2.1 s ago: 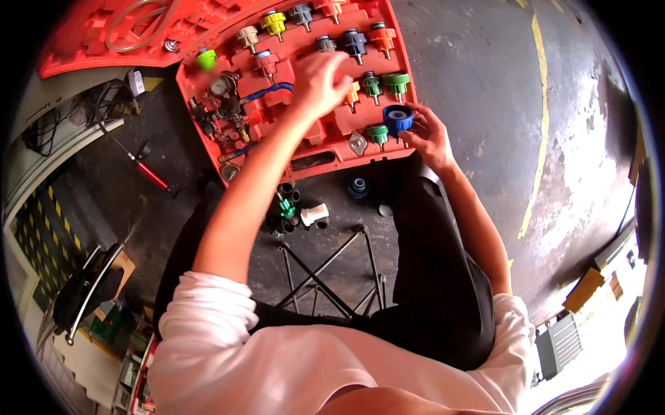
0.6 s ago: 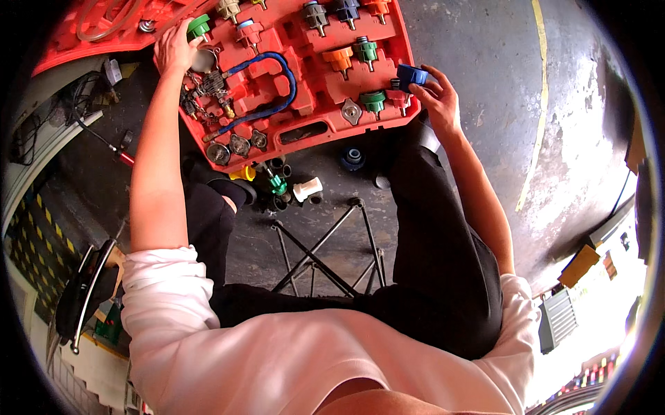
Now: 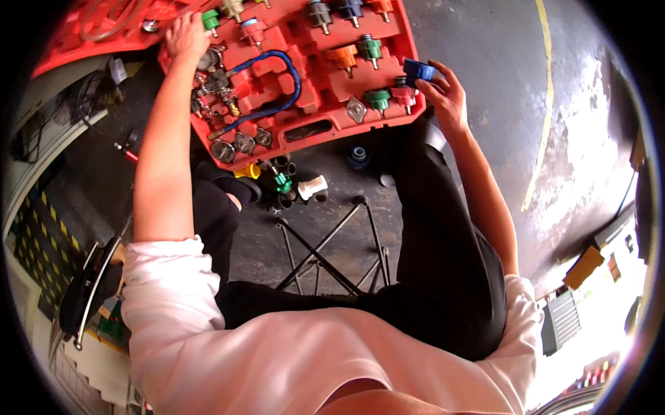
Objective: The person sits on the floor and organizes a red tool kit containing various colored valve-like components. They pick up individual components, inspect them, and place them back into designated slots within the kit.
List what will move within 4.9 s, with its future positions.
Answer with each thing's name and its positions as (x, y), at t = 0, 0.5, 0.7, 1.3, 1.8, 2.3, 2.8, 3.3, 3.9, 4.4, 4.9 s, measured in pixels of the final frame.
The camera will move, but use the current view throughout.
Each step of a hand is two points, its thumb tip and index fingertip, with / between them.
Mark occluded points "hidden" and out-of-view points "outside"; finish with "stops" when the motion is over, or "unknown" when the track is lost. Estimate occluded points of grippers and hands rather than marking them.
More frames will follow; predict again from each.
blue adapter cap: (418, 71) (412, 79) (408, 88) (411, 105) (413, 104) (400, 107) (375, 102) (372, 107) (375, 103) (371, 97) (403, 91)
teal-green adapter cap: (378, 100) (378, 100) (378, 100) (380, 100) (390, 44) (396, 46) stops
pinkish-red adapter cap: (403, 94) (403, 94) (403, 94) (403, 94) (403, 94) (403, 94) (403, 94) (403, 94) (403, 94) (408, 95) (455, 87)
left hand: (205, 32)/(198, 14) (281, 42)/(269, 32) (372, 110)/(369, 86) (378, 110)/(377, 88) (389, 53)/(387, 31) (391, 67)/(395, 37) (369, 118)/(365, 91) (372, 116)/(368, 95) (375, 116)/(366, 92) (368, 112)/(359, 90) (400, 104)/(397, 81)
right hand: (418, 83)/(427, 63) (409, 91)/(423, 69) (407, 101)/(421, 78) (408, 118)/(421, 93) (412, 118)/(423, 93) (397, 122)/(408, 94) (377, 112)/(383, 96) (382, 110)/(376, 94) (384, 112)/(376, 88) (406, 101)/(401, 81) (448, 97)/(459, 75)

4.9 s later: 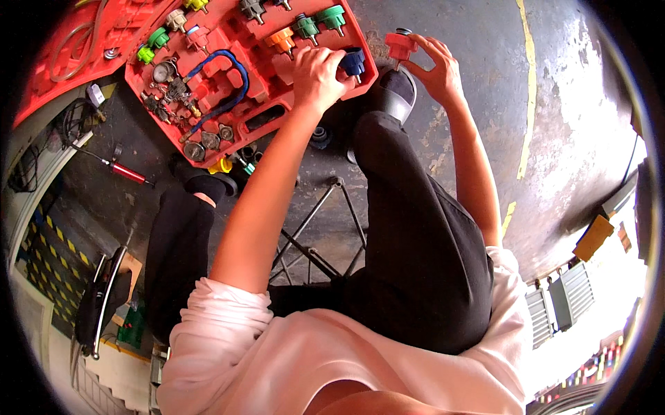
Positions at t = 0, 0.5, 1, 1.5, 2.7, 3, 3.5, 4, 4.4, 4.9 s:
blue adapter cap: (352, 62) (359, 68) (349, 75) (327, 79) (228, 227) (251, 262) (265, 247) (266, 241) (222, 239) (209, 235)
pinkish-red adapter cap: (400, 46) (394, 48) (391, 50) (351, 65) stops
left hand: (352, 77)/(343, 54) (361, 80)/(347, 61) (345, 90)/(335, 67) (326, 94)/(314, 72) (235, 227)/(206, 198) (251, 252)/(235, 228) (261, 251)/(246, 222) (267, 247)/(247, 219) (230, 239)/(197, 213) (228, 239)/(196, 193)
right hand: (404, 60)/(409, 34) (399, 63)/(405, 36) (395, 65)/(399, 38) (360, 72)/(345, 58) (408, 123)/(393, 75) (285, 266)/(256, 230) (304, 240)/(287, 203) (300, 227)/(284, 198) (256, 224)/(230, 199) (249, 224)/(217, 225)

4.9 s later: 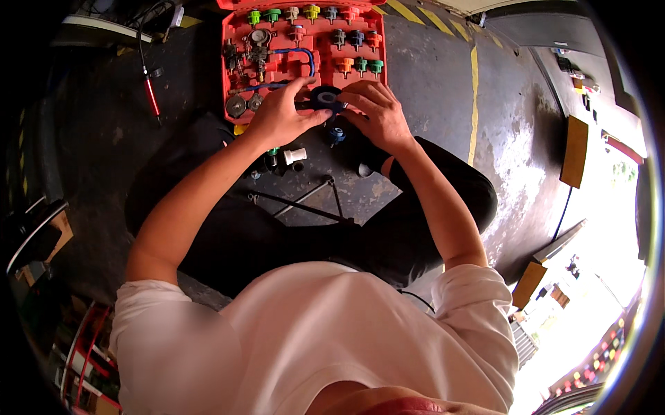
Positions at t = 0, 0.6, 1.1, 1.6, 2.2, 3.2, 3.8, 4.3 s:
blue adapter cap: (326, 101) (317, 118) (310, 109) (328, 89) (344, 73) (347, 60) stops
orange adapter cap: (344, 65) (344, 65) (345, 66) (386, 91) (387, 103) (354, 83) (322, 75) (317, 70)
left hand: (326, 116)/(316, 84) (315, 131)/(309, 102) (309, 123)/(301, 96) (334, 93)/(316, 90) (350, 67)/(326, 68) (349, 115)/(340, 71) (315, 72)/(319, 75) (318, 74)/(320, 80)
right hand: (346, 114)/(341, 96) (349, 94)/(356, 81) (344, 71)/(346, 59) (383, 98)/(385, 89) (394, 126)/(390, 111) (372, 103)/(366, 93) (322, 100)/(326, 51) (326, 94)/(331, 59)

